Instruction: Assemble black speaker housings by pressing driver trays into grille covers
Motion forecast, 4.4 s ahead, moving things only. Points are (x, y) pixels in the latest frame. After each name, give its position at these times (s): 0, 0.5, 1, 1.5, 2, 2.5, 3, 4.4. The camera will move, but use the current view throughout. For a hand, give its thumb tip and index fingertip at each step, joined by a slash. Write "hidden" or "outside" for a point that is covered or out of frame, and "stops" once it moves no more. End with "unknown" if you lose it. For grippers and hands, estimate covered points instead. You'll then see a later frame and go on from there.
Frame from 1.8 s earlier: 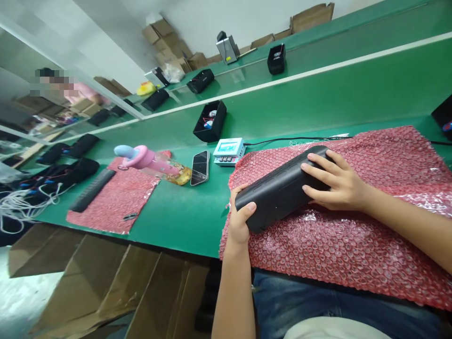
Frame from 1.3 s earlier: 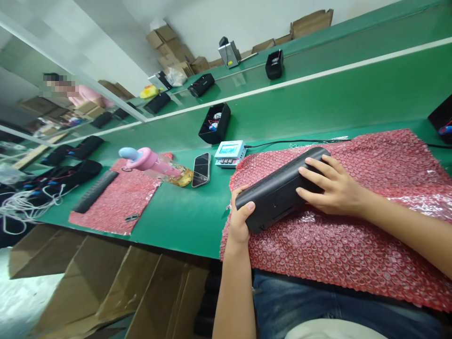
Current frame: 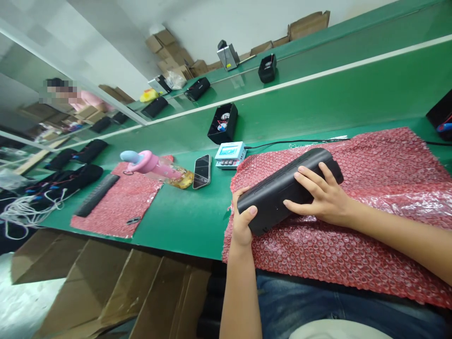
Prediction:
right hand: (302, 200)/(286, 204) (302, 202)/(285, 204) (302, 201)/(285, 205) (303, 201)/(286, 204) (304, 201)/(286, 205) (303, 201)/(286, 205) (303, 202)/(286, 205) (309, 201)/(307, 200)

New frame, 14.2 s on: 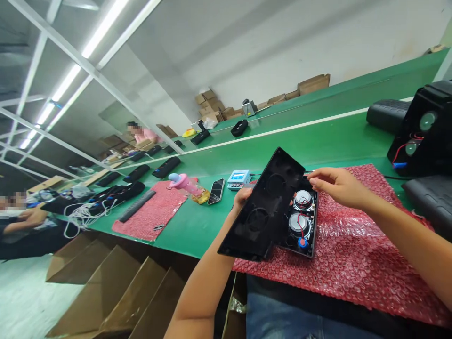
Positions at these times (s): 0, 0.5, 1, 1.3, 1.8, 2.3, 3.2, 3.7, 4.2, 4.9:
black curved grille cover: hidden (317, 188) (305, 201) (301, 206) (289, 218) (291, 216) (296, 212) (290, 224) stops
black tray with two speaker drivers: (301, 221) (301, 221) (304, 212) (299, 214) hidden hidden hidden hidden hidden hidden
right hand: (309, 185)/(307, 186) (371, 172)/(302, 170) unknown

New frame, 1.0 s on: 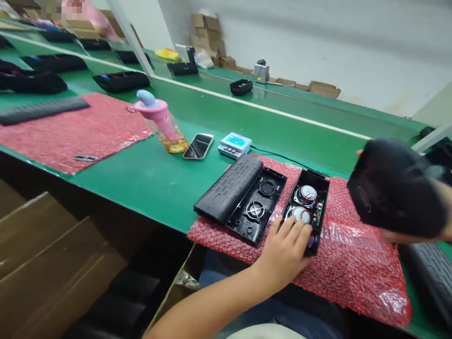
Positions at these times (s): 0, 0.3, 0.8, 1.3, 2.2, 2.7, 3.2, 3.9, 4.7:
black curved grille cover: (338, 201) (321, 203) (300, 211) (302, 209) (303, 206) (292, 216) stops
left hand: (315, 258)/(313, 233) (307, 256)/(304, 235) (298, 256)/(274, 220) (291, 245)/(280, 219) (284, 247)/(275, 223) (254, 245)/(245, 228) (260, 242)/(244, 230) (262, 244)/(246, 230) (261, 249)/(247, 229)

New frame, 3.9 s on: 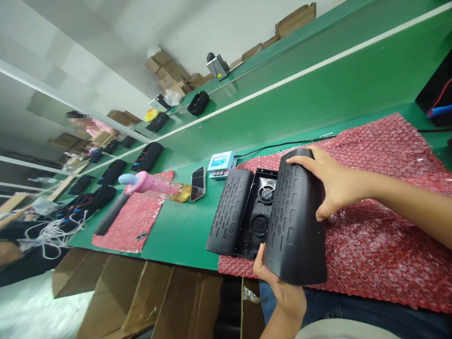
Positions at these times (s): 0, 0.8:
left hand: (274, 267)/(260, 250) (272, 277)/(260, 249)

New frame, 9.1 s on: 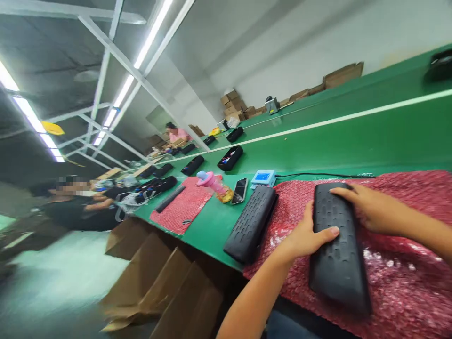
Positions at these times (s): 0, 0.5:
black curved grille cover: (338, 247) (324, 234)
left hand: (339, 236)/(318, 204) (312, 220)/(302, 191)
right hand: (359, 209)/(340, 190) (342, 188)/(340, 173)

